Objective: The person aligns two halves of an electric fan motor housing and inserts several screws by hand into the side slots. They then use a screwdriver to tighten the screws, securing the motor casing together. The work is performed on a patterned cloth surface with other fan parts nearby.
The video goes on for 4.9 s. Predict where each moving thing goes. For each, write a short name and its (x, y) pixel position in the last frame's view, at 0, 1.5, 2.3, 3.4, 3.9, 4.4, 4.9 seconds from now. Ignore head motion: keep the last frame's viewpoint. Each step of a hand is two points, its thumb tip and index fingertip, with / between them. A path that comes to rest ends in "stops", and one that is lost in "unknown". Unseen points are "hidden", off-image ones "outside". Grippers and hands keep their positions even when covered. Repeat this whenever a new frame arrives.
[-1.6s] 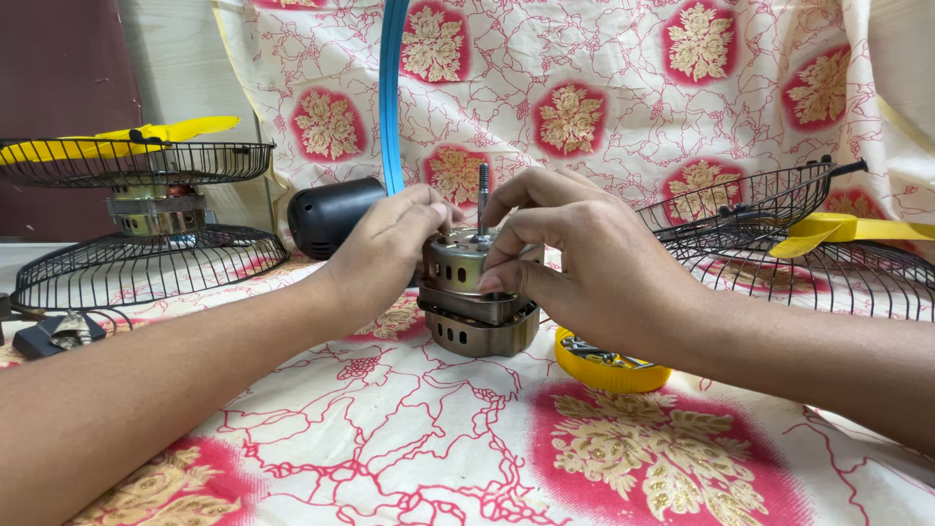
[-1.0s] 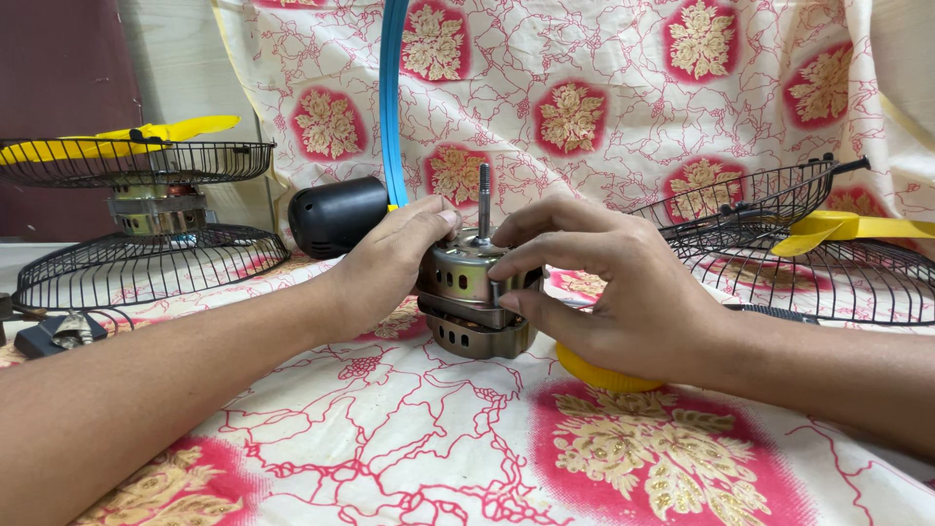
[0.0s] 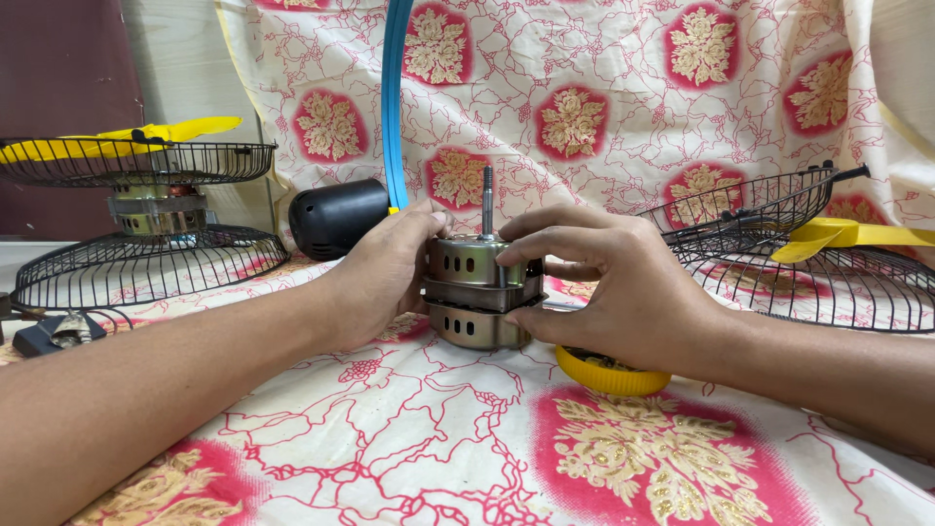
small metal nut: hidden hidden hidden hidden (518, 241) (543, 239) (547, 240)
left hand: (439, 220)/(451, 234) (450, 222)/(464, 244) (443, 219)/(463, 240) (460, 206)/(475, 207) (516, 257)/(519, 239) (502, 333)/(501, 241) (497, 346)/(519, 297)
right hand: (521, 320)/(499, 262) (519, 345)/(506, 282) (528, 325)/(506, 266) (521, 305)/(518, 265) (541, 236)/(524, 241) (561, 239)/(544, 249) (565, 240)/(551, 247)

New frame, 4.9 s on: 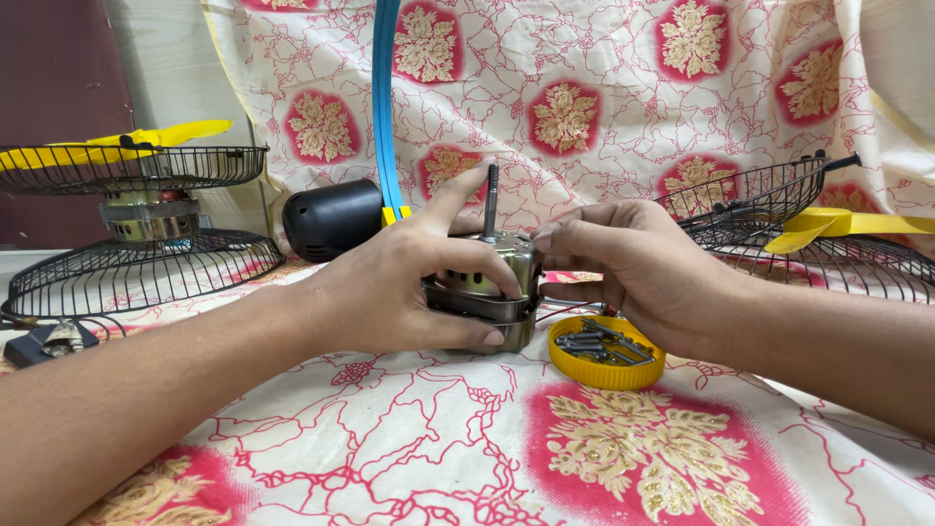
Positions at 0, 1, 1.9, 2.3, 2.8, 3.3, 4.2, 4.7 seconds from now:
metal fan motor: (481, 292) (482, 266) stops
left hand: (486, 346)/(506, 296) (509, 240)/(486, 216) (505, 307)/(481, 227) (509, 306)/(484, 222) stops
right hand: (552, 238)/(539, 245) (538, 241)/(528, 231) (534, 260)/(530, 255) (543, 263)/(533, 254) (536, 259)/(532, 252) (532, 252)/(538, 262) (536, 262)/(535, 251) (539, 266)/(536, 248)

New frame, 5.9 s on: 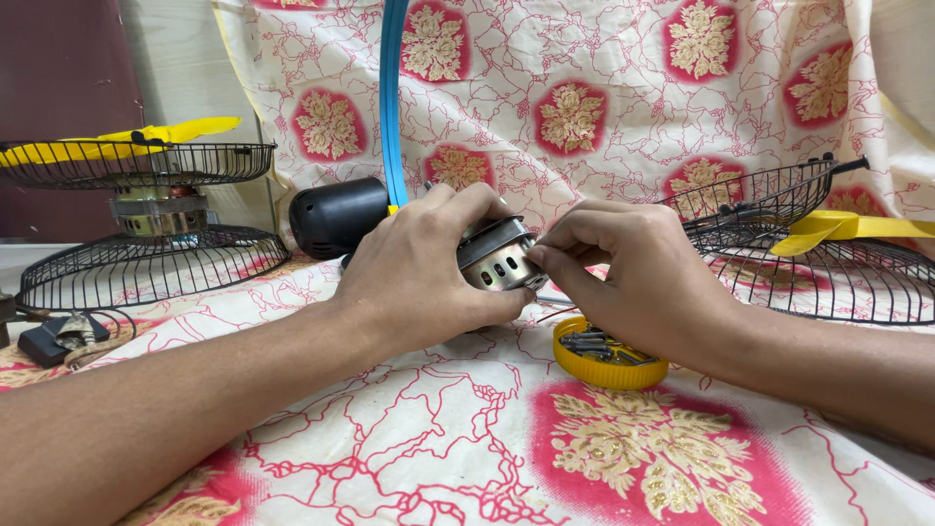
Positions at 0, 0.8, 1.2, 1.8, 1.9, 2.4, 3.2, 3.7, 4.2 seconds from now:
left hand: (519, 298)/(495, 229) (513, 304)/(500, 228) (519, 302)/(506, 228) (522, 304)/(508, 224) (519, 306)/(506, 226) (522, 306)/(506, 226) (519, 304)/(508, 225) (519, 306)/(508, 230) (522, 308)/(511, 216)
right hand: (545, 259)/(541, 254) (546, 256)/(546, 262) (540, 259)/(543, 261) (558, 244)/(547, 248) (557, 242)/(549, 251) (562, 236)/(553, 237) (556, 245)/(545, 240) (563, 249)/(552, 241) (570, 247)/(551, 238)

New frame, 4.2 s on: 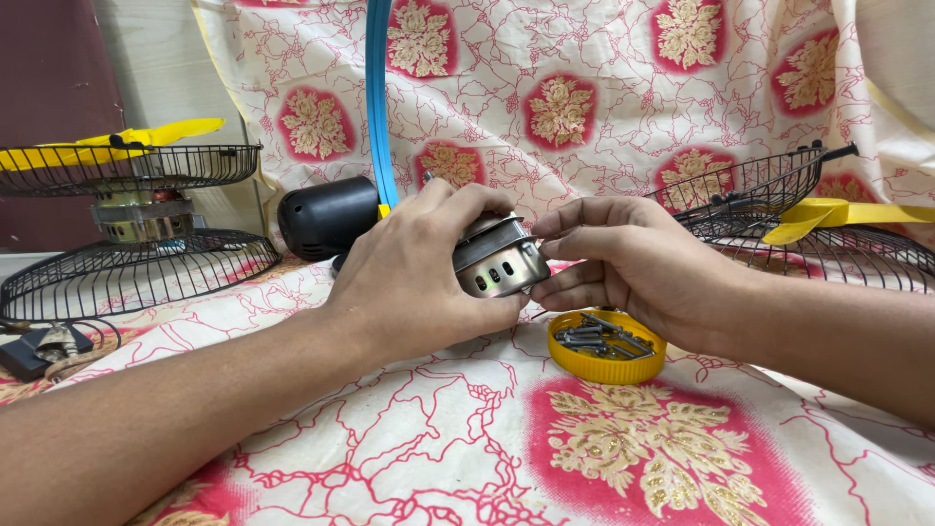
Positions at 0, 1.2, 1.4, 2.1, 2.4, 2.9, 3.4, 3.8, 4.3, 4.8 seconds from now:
metal fan motor: (491, 260) (492, 286) (493, 287) (494, 295) stops
long silver screw: hidden hidden hidden hidden (595, 341) (558, 227) (543, 222) (541, 215) (543, 214) (545, 208)
left hand: (511, 309)/(498, 216) (470, 283)/(466, 226) (474, 274)/(470, 213) (498, 291)/(508, 237) (496, 271)/(501, 215) (539, 255)/(532, 216) (533, 244)/(532, 220) (526, 234)/(522, 214) (531, 234)/(529, 210) (527, 228)/(529, 198)
right hand: (559, 246)/(540, 238) (535, 283)/(536, 239) (533, 285)/(537, 233) (601, 342)/(582, 333) (601, 338)/(591, 337) (606, 230)/(604, 226) (580, 230)/(564, 221) (563, 228)/(555, 227) (579, 206)/(557, 214) (573, 186)/(539, 208)

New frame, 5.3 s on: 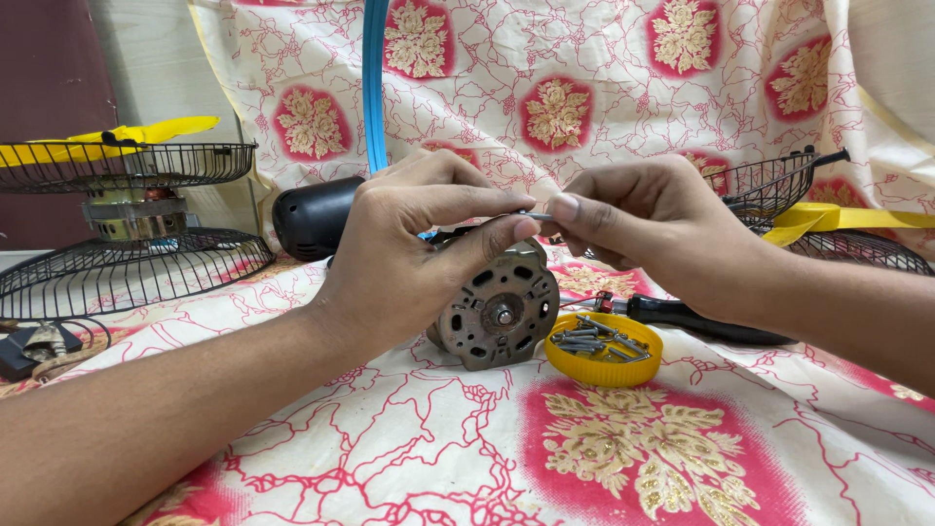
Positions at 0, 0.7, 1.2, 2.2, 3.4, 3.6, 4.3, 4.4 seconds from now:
left hand: (523, 236)/(526, 206) (522, 235)/(528, 208) (523, 237)/(526, 207) (522, 237)/(524, 213) (526, 241)/(530, 213) (525, 239)/(528, 215) (505, 216)/(495, 213) (505, 212)/(498, 214)
right hand: (559, 209)/(544, 235) (575, 197)/(543, 212) (556, 220)/(542, 235) (577, 209)/(546, 215) (565, 225)/(547, 231) (561, 228)/(557, 219) (557, 229)/(553, 232) (556, 233)/(553, 236)

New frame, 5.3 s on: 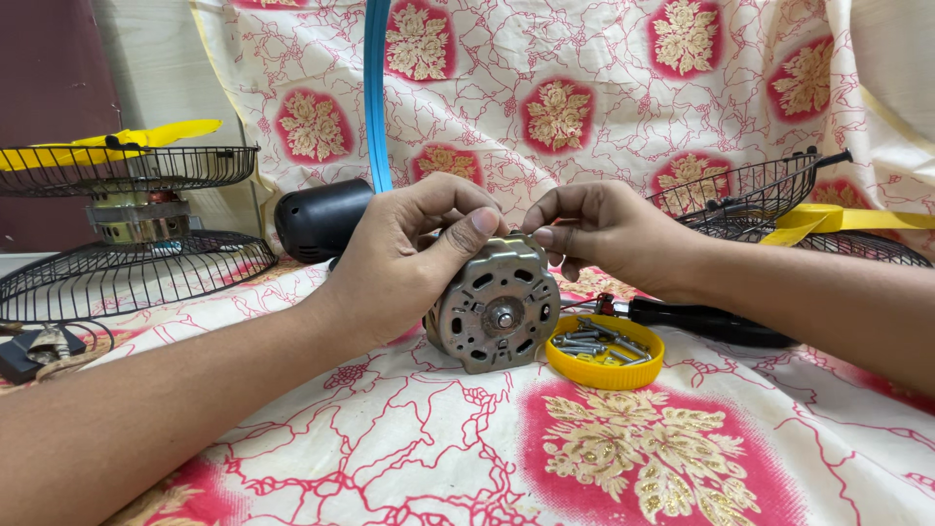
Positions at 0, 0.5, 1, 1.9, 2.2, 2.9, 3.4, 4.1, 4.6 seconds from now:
left hand: (491, 224)/(497, 229) (489, 221)/(498, 228) (485, 217)/(497, 228) (514, 244)/(515, 243) (518, 245)/(516, 243) (518, 242)/(522, 246) (506, 222)/(513, 228) (569, 212)/(565, 183) (538, 311)/(529, 195)
right hand: (541, 240)/(531, 241) (523, 236)/(504, 237) (538, 238)/(515, 230) (543, 256)/(512, 225) (549, 257)/(517, 226) (552, 256)/(516, 238) (553, 258)/(517, 239) (585, 188)/(565, 176) (576, 232)/(560, 231)

